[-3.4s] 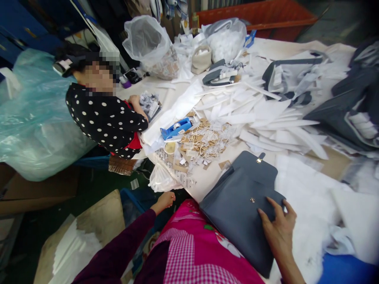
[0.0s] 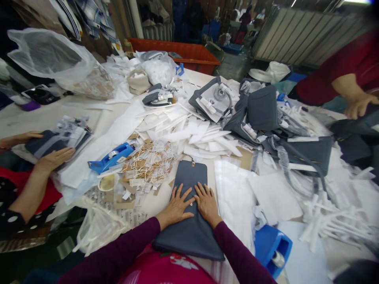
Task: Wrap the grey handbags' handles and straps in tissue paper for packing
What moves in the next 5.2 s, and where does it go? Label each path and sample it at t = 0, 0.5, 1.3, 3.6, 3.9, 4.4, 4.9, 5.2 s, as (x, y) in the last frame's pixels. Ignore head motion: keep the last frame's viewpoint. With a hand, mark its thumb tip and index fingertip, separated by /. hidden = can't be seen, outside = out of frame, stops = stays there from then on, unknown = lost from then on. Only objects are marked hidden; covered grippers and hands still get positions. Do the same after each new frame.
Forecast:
white tissue paper sheet: (301, 254) (301, 254) (301, 254) (321, 268) (333, 269) (202, 215) (190, 207) (191, 207)
left hand: (192, 217)/(197, 198) (190, 222)/(197, 204) (193, 207)/(198, 197) stops
right hand: (197, 196)/(195, 185) (201, 204)/(200, 194) (204, 203)/(205, 194) (348, 259)/(350, 263) (344, 248)/(339, 246) (202, 211)/(200, 212) (197, 207)/(194, 207) (193, 201)/(193, 195)

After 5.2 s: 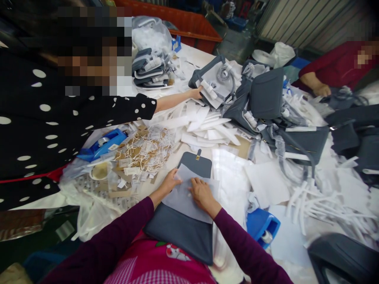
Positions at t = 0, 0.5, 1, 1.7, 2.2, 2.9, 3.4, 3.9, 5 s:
white tissue paper sheet: (189, 194) (191, 194) (190, 199) (190, 200) (193, 199) (187, 195) hidden hidden (188, 203)
narrow white paper strip: hidden hidden hidden hidden hidden hidden (126, 123) (132, 104) hidden
left hand: (182, 182)/(182, 171) (183, 179)/(188, 168) (192, 183)/(192, 180) (193, 181)/(190, 178) (188, 176)/(186, 177) (194, 188)/(193, 181) unknown
right hand: (191, 189)/(191, 183) (184, 194)/(186, 180) (195, 188)/(199, 181) (193, 187)/(201, 183) (200, 184)/(199, 183) (200, 183)/(201, 182) (132, 125)/(129, 125) (132, 106)/(131, 104) (196, 181)/(194, 180)

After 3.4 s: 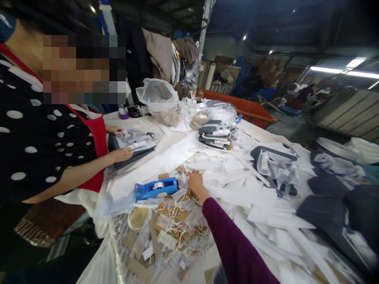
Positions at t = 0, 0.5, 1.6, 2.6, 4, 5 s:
narrow white paper strip: (187, 174) (204, 163) hidden hidden hidden hidden
right hand: (192, 179)/(188, 177) (204, 166)/(202, 162) outside outside outside outside

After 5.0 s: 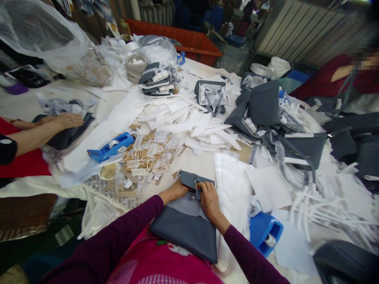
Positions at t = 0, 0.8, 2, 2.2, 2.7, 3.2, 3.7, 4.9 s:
left hand: (192, 189)/(194, 189) (189, 189)/(196, 187) (196, 189)/(199, 186) (198, 191)/(199, 184) (198, 192)/(198, 183) (196, 191)/(197, 182) (193, 191)/(195, 185) (189, 191)/(190, 195)
right hand: (202, 192)/(198, 187) (205, 193)/(199, 187) (203, 195)/(200, 190) (205, 192)/(201, 188) (201, 185)/(199, 186) (201, 186)/(199, 186) (203, 187)/(200, 189) (195, 192)/(191, 192)

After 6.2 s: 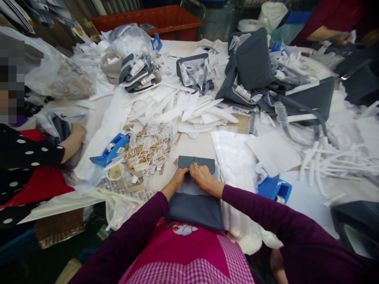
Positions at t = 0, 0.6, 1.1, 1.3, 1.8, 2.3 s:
right hand: (195, 172)/(191, 172) (201, 170)/(202, 171) (201, 170)/(200, 170) (200, 169)/(200, 169) (203, 171)/(199, 171) (199, 173)/(195, 176)

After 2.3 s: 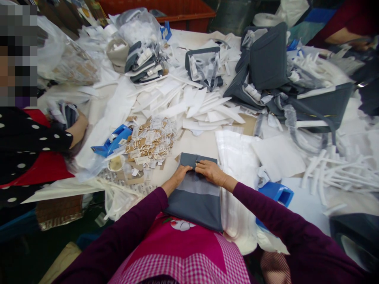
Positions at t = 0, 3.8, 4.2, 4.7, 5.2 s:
left hand: (191, 169)/(191, 172) (194, 166)/(195, 166) (192, 168)/(194, 170) (196, 177)/(199, 168) (196, 179)/(200, 167)
right hand: (201, 172)/(197, 174) (260, 245)/(256, 243) (206, 178)/(198, 163) (201, 158)/(198, 156) (196, 167)/(195, 167)

